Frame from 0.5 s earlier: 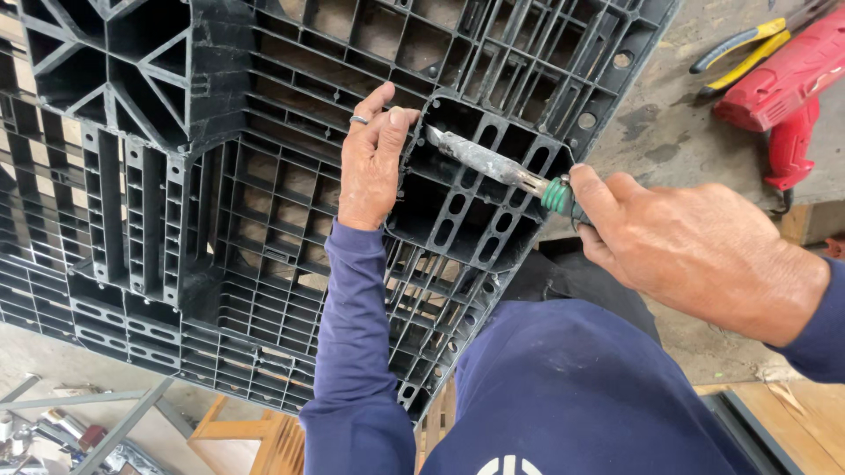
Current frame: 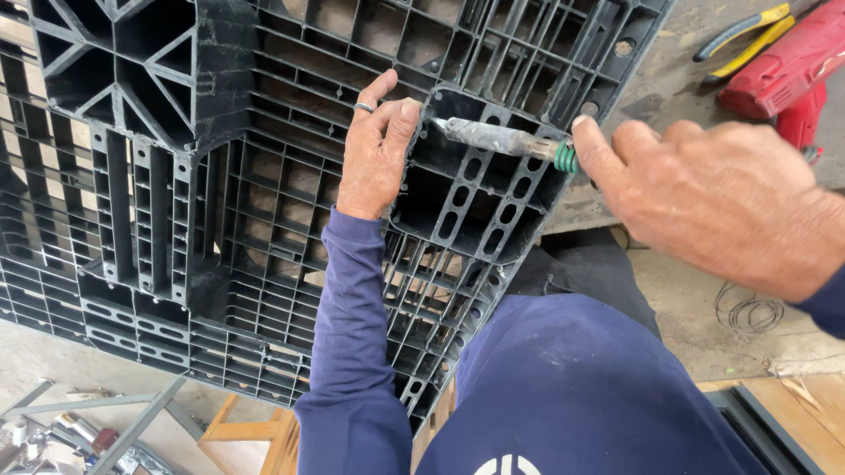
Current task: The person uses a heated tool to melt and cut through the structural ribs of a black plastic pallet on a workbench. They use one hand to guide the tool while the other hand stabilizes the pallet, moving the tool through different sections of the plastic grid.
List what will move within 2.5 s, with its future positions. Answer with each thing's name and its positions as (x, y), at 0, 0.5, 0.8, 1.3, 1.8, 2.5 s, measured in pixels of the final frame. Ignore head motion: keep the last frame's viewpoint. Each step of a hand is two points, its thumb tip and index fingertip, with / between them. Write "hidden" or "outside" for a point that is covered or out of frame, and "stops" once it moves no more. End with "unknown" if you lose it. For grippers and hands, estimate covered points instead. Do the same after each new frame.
green-handled soldering iron: (549, 150) (552, 147) (553, 131) (544, 133) (550, 123) (556, 125)
right hand: (646, 180)/(596, 116) (653, 179)/(600, 113) (660, 156)/(590, 101) (645, 159)/(575, 107) (651, 139)/(582, 94) (671, 144)/(589, 97)

